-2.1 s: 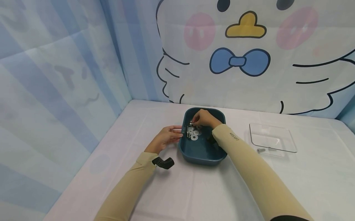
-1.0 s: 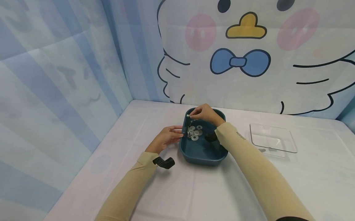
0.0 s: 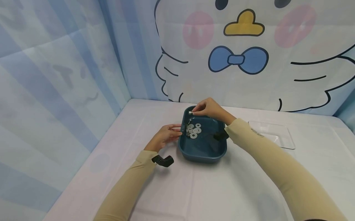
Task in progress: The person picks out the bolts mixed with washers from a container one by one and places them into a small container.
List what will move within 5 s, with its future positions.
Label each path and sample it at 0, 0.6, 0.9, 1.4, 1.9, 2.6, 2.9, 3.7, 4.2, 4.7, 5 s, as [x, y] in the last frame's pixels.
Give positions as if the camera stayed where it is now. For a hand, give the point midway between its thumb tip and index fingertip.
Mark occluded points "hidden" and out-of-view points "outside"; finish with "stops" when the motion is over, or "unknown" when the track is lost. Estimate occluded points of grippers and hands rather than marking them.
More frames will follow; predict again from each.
short silver bolt: [191, 113] [196, 120] [199, 123] [211, 123] [227, 119] [251, 112] [258, 111] [270, 114] [273, 118] [272, 123] [272, 126]
right hand: [194, 114] [199, 121] [203, 124] [214, 124] [229, 120] [254, 113] [261, 113] [271, 116] [273, 119] [272, 124] [272, 125]

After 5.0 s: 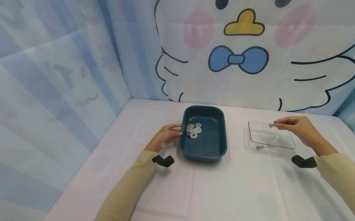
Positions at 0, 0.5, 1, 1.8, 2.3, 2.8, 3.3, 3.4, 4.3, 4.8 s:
short silver bolt: [272, 125] [271, 129] [268, 139] stops
right hand: [272, 124] [272, 127] [271, 125] [269, 124] [259, 119] [239, 112] [215, 113] [211, 113] [195, 116] [195, 117]

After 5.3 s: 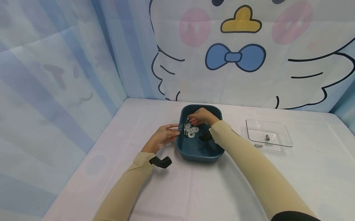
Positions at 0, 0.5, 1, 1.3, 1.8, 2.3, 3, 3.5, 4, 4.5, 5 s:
short silver bolt: [188, 119] [187, 119] [186, 120] [186, 119] [185, 120] [185, 119] [186, 120] [187, 118] [190, 118] [195, 117] [202, 116]
right hand: [190, 118] [189, 118] [188, 118] [188, 118] [187, 118] [186, 116] [188, 117] [189, 115] [191, 115] [196, 114] [202, 114]

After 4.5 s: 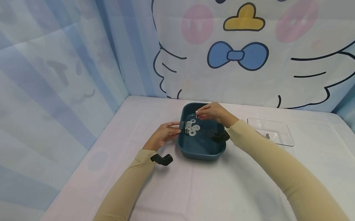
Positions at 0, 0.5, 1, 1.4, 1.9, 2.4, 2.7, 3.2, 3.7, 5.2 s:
short silver bolt: [196, 115] [203, 114] [209, 116] [216, 117] [227, 118] [240, 118] [248, 117] [263, 118] [272, 121] [259, 138]
right hand: [198, 113] [204, 113] [210, 115] [216, 116] [227, 117] [238, 117] [248, 116] [264, 116] [272, 120] [270, 123]

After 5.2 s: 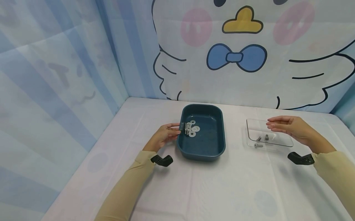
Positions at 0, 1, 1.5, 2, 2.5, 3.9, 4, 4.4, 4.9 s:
right hand: [268, 123] [255, 114] [232, 113] [212, 115] [198, 121] [188, 132] [188, 132] [187, 135] [186, 135]

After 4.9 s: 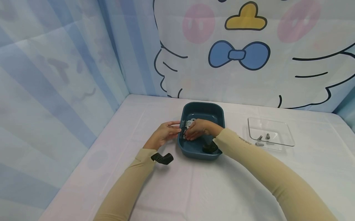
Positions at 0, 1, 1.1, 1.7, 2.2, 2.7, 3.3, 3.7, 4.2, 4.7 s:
short silver bolt: [185, 131] [186, 130] [185, 131] [184, 128] [185, 124] [191, 121] [197, 120] [203, 124] [216, 126] [230, 126]
right hand: [187, 134] [188, 129] [187, 129] [185, 126] [187, 121] [192, 119] [199, 119] [204, 122] [216, 125] [230, 124]

